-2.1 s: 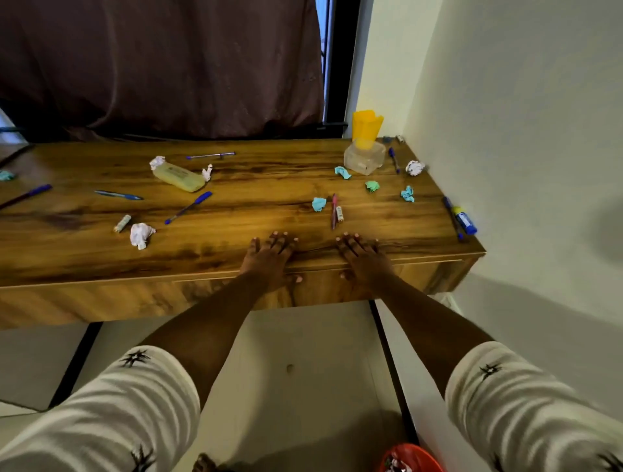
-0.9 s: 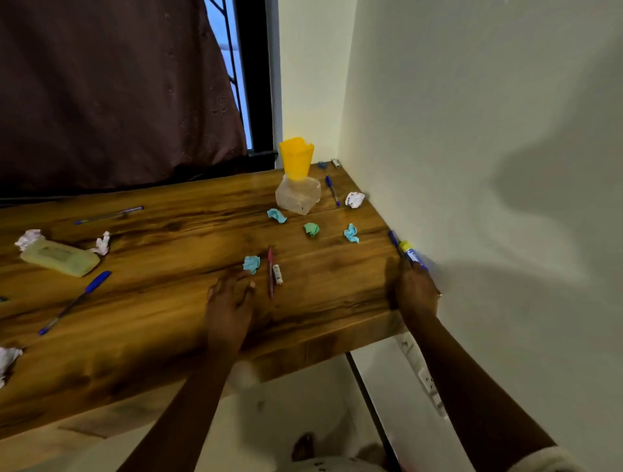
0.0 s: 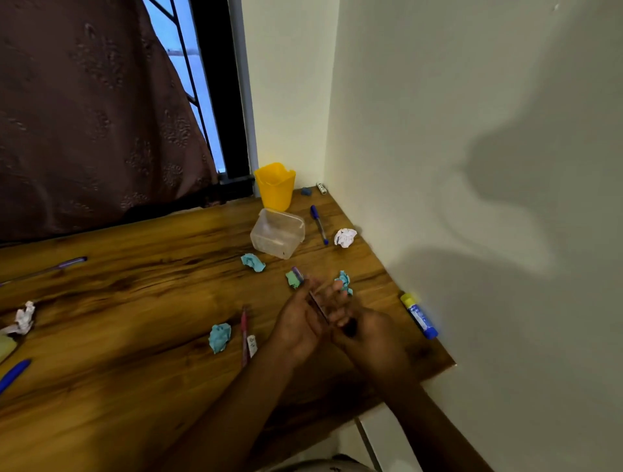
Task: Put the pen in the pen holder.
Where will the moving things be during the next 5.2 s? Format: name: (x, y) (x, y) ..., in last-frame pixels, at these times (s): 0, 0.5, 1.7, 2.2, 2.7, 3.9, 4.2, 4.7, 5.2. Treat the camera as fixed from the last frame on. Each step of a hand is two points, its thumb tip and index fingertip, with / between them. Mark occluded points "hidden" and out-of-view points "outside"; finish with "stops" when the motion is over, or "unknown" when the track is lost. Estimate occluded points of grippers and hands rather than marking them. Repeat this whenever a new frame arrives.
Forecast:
blue capped ballpoint pen: (313, 300) (267, 269) (156, 357) (197, 388) (204, 381) outside outside hidden hidden
blue capped ballpoint pen: (319, 225) (317, 214) (148, 356) (180, 394) (188, 383) outside outside hidden hidden
red pen: (244, 337) hidden (247, 338) (237, 347) (201, 372) outside outside outside outside
blue capped ballpoint pen: (10, 379) (10, 379) (10, 379) (10, 379) (10, 379) (36, 366) (13, 378) outside outside
blue and yellow glue stick: (420, 315) (420, 315) (420, 315) (420, 315) (328, 347) hidden hidden hidden hidden
left hand: (313, 278)/(330, 280) (267, 239)/(280, 236) (144, 336)/(156, 321) (182, 373)/(198, 360) (195, 366)/(203, 353) outside outside outside outside
right hand: (328, 326)/(329, 318) (326, 217)/(323, 216) (239, 345)/(253, 356) (229, 380)/(247, 370) (303, 356)/(317, 338) outside outside outside (2, 281)/outside

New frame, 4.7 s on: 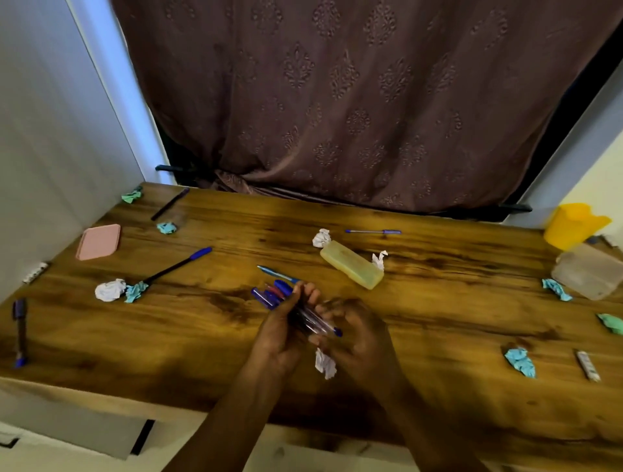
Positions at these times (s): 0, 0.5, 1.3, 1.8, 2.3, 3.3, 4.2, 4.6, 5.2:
red pen: (295, 310) (290, 247) (254, 267) (216, 305) hidden hidden hidden hidden hidden
blue capped ballpoint pen: (308, 308) (303, 243) hidden hidden hidden hidden hidden hidden hidden
clear pen with blue cap: (374, 232) (377, 230) (268, 256) (227, 297) (196, 286) hidden hidden hidden hidden
teal pen: (277, 274) (277, 274) (277, 274) (267, 273) (205, 274) (29, 332) outside (48, 292) hidden
black pen with blue cap: (178, 265) (178, 265) (178, 265) (178, 265) (178, 265) (42, 240) hidden hidden hidden
blue capped ballpoint pen: (20, 333) (20, 333) (20, 333) (20, 333) (20, 333) (20, 333) (26, 300) (71, 277) hidden
bunch of pens: (294, 311) (292, 251) (259, 271) (218, 308) (189, 299) (16, 323) outside (40, 281) (94, 254)
left hand: (303, 288)/(311, 283) (295, 231)/(301, 223) (256, 252)/(263, 245) (218, 288)/(223, 280) (169, 266)/(196, 269) (7, 294)/(29, 284) outside (38, 257)/(48, 252) (90, 232)/(99, 231)
right hand: (314, 331)/(320, 310) (355, 229)/(347, 219) (288, 265)/(293, 266) (268, 272)/(265, 260) (207, 276)/(216, 271) (60, 244)/(58, 236) (4, 311)/(15, 304) (79, 243)/(79, 241) (155, 199)/(157, 201)

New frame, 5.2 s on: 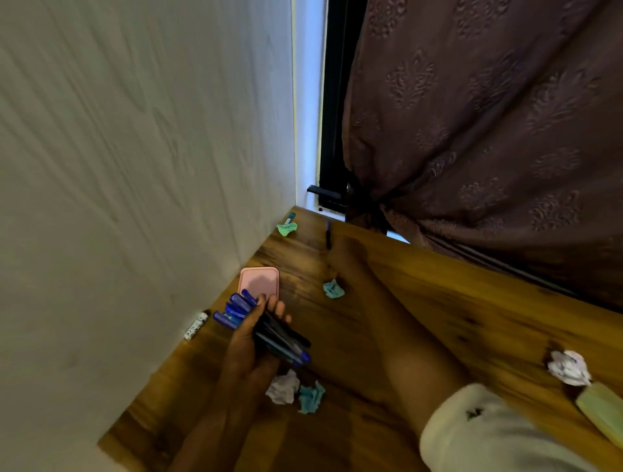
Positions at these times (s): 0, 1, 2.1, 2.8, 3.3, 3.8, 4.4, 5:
bunch of pens: (263, 329) outside outside outside outside outside outside outside
left hand: (261, 298)/(269, 295) outside unknown
right hand: (324, 249)/(330, 256) outside unknown

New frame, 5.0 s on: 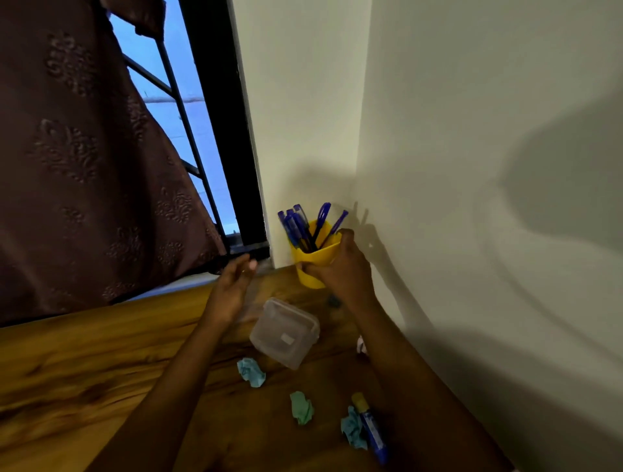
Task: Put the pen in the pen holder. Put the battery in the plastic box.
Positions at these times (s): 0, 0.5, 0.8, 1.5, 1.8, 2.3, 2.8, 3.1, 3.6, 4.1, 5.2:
bunch of pens: (310, 231) (334, 237) (336, 235) stops
yellow pen holder: (316, 258) (337, 262) (338, 258) (341, 254) stops
white battery: hidden hidden hidden hidden hidden (350, 296) (334, 287) (192, 471) outside hidden hidden
left hand: (255, 262)/(252, 257) (240, 319)/(239, 303) (240, 319)/(238, 304) (242, 318)/(239, 305) (242, 320)/(239, 306) (242, 317)/(239, 303) (183, 343)/(184, 329) (161, 419)/(211, 385) outside outside unknown
right hand: (297, 264)/(336, 233) (314, 263)/(352, 247) (321, 268)/(350, 238) (343, 285)/(340, 270) (326, 294)/(313, 271) (349, 301)/(349, 288) (336, 289)/(343, 279) (202, 470)/(205, 442) outside outside unknown

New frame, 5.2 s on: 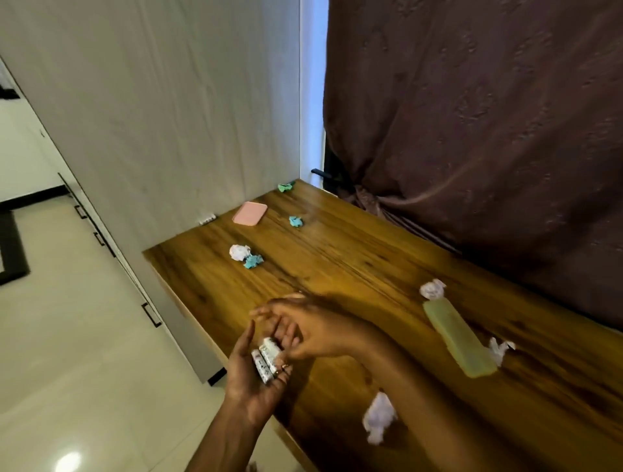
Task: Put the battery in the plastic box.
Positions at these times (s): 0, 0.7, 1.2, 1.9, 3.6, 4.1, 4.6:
white battery: (262, 366) (145, 255) (177, 273) (311, 391) hidden hidden outside
white battery: (269, 358) (152, 251) (185, 270) (323, 390) hidden hidden outside
white battery: (275, 351) (163, 253) (196, 270) (339, 390) hidden outside outside
white battery: (206, 219) (197, 211) (176, 205) (333, 380) hidden hidden hidden
left hand: (266, 326)/(289, 313) (145, 231)/(163, 224) (173, 253)/(200, 243) (337, 376)/(366, 364) unknown
right hand: (277, 358)/(251, 310) (197, 224)/(210, 212) (188, 229)/(190, 207) (354, 396)/(368, 348) unknown

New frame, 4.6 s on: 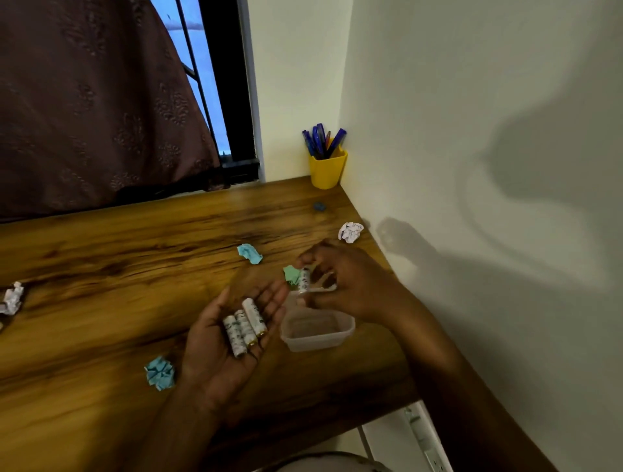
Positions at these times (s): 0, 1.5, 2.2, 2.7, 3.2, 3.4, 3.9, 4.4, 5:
clear plastic box: (317, 321) (317, 321) (317, 321) (317, 321) (317, 321) (317, 321) (306, 307) (314, 302) hidden
white battery: (235, 336) (216, 352) (229, 342) (223, 336) (232, 300) (262, 275) (313, 304) (313, 304) hidden
white battery: (245, 328) (224, 341) (238, 321) (306, 299) (305, 304) (304, 307) (302, 314) (302, 314) hidden
white battery: (255, 317) (306, 314) (299, 315) (292, 316) (292, 316) (292, 316) (292, 316) (292, 316) hidden
white battery: (304, 281) (283, 324) (283, 324) (283, 324) (283, 324) (283, 324) (283, 324) (283, 324) hidden
left hand: (240, 285)/(278, 282) (186, 310)/(236, 292) (193, 296)/(255, 273) (195, 297)/(243, 279) (195, 271)/(239, 258) (194, 265)/(243, 236) (310, 345)/(279, 283) (307, 329)/(270, 274) outside
right hand: (294, 300)/(290, 262) (305, 319)/(304, 301) (228, 317)/(237, 305) (304, 303)/(306, 290) (223, 311)/(230, 296) (258, 288)/(259, 277) (335, 270)/(333, 264) (342, 278)/(348, 269) outside

